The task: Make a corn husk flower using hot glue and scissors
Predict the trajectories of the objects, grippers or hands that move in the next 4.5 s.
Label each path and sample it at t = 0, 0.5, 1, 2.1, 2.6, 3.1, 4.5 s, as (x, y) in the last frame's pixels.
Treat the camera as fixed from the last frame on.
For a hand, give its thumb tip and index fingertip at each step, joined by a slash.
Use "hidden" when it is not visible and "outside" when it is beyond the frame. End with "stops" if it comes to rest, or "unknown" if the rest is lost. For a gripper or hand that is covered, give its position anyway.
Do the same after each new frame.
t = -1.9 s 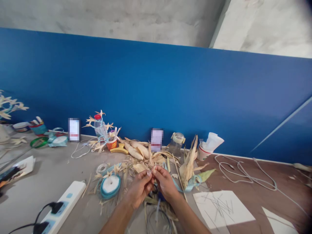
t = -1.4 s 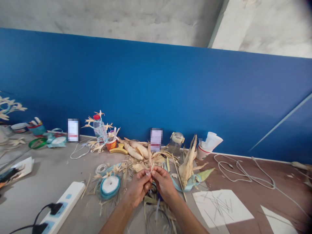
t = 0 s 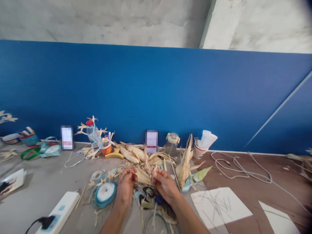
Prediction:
small corn husk flower piece: (156, 171) (149, 174) (146, 177) (144, 176) (143, 175) (148, 177) (150, 176)
left hand: (134, 171)/(134, 173) (147, 177)/(147, 174) (148, 178)/(148, 181) (147, 176)/(145, 180) (147, 178)/(145, 181) (150, 182)/(148, 186) (150, 180)/(147, 184)
right hand: (152, 173)/(155, 177) (147, 180)/(148, 184) (146, 182)/(148, 187) (143, 181)/(145, 186) (146, 178)/(147, 181) (149, 177)/(150, 180) (150, 173)/(151, 177)

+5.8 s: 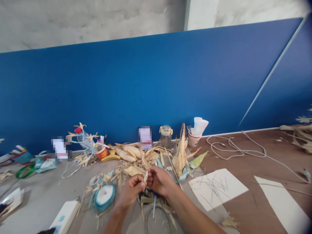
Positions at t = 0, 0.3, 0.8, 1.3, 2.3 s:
right hand: (148, 166)/(150, 173) (144, 172)/(147, 175) unknown

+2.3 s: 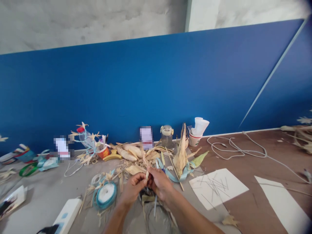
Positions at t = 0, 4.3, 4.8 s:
small corn husk flower piece: (147, 174) (141, 165) (141, 165)
left hand: (148, 180)/(148, 182) (142, 171)/(143, 173) (141, 170)/(143, 172)

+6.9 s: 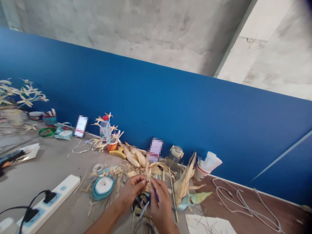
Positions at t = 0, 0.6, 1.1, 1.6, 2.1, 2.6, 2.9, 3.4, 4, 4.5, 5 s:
small corn husk flower piece: (149, 177) (149, 178) (149, 183) (152, 186) (151, 186) (151, 186) (150, 185) (152, 185) (153, 184) stops
left hand: (147, 181)/(147, 184) (149, 182)/(148, 185) (151, 184)/(148, 189) (152, 188)/(149, 194) (152, 188)/(150, 194) (153, 188)/(149, 193) (153, 187)/(148, 193) (153, 189)/(149, 193) (152, 189)/(149, 194) (151, 189)/(149, 193) (154, 189)/(148, 194)
right hand: (154, 190)/(149, 180) (153, 191)/(148, 180) (159, 183)/(154, 181) (156, 185)/(153, 185) (156, 185)/(154, 188) (155, 186)/(153, 189) (155, 186)/(152, 189) (158, 181)/(154, 184) (154, 182)/(155, 186) (152, 186)/(153, 187) (150, 185)/(151, 189)

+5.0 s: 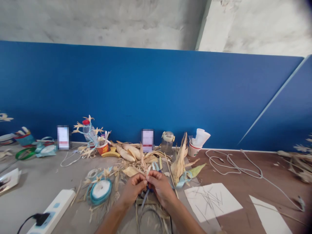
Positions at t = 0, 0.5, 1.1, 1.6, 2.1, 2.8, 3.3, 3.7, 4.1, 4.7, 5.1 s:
left hand: (149, 180)/(146, 185) (149, 178)/(146, 184) (149, 178)/(146, 183) (146, 175)/(146, 184) (146, 175)/(145, 182) (142, 173)/(142, 177) unknown
right hand: (145, 177)/(148, 180) (146, 176)/(146, 178) (146, 177)/(148, 178) (145, 178)/(146, 179) (146, 176)/(141, 178) (148, 184)/(141, 171) (148, 184)/(141, 179) (148, 174)/(147, 175) (145, 177)/(146, 178) (145, 178)/(145, 179) (145, 179)/(145, 180)

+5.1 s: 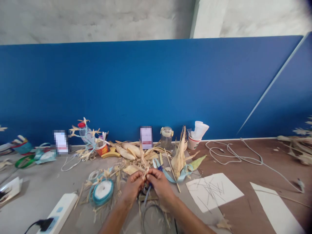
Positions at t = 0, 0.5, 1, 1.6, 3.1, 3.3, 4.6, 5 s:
small corn husk flower piece: (146, 172) (146, 172) (147, 171) (144, 172) (147, 173) (147, 174) (135, 165) (133, 164)
left hand: (147, 175)/(143, 182) (147, 175)/(144, 182) (147, 176)/(146, 181) (144, 174)/(142, 180) (147, 177)/(143, 184) (148, 178)/(144, 185) (135, 170)/(135, 173) (133, 169)/(132, 171)
right hand: (145, 177)/(145, 178) (145, 175)/(146, 178) (147, 175)/(148, 178) (149, 172)/(145, 173) (148, 170)/(149, 175) (148, 171)/(151, 178) (155, 164)/(157, 169) (149, 176)/(146, 179)

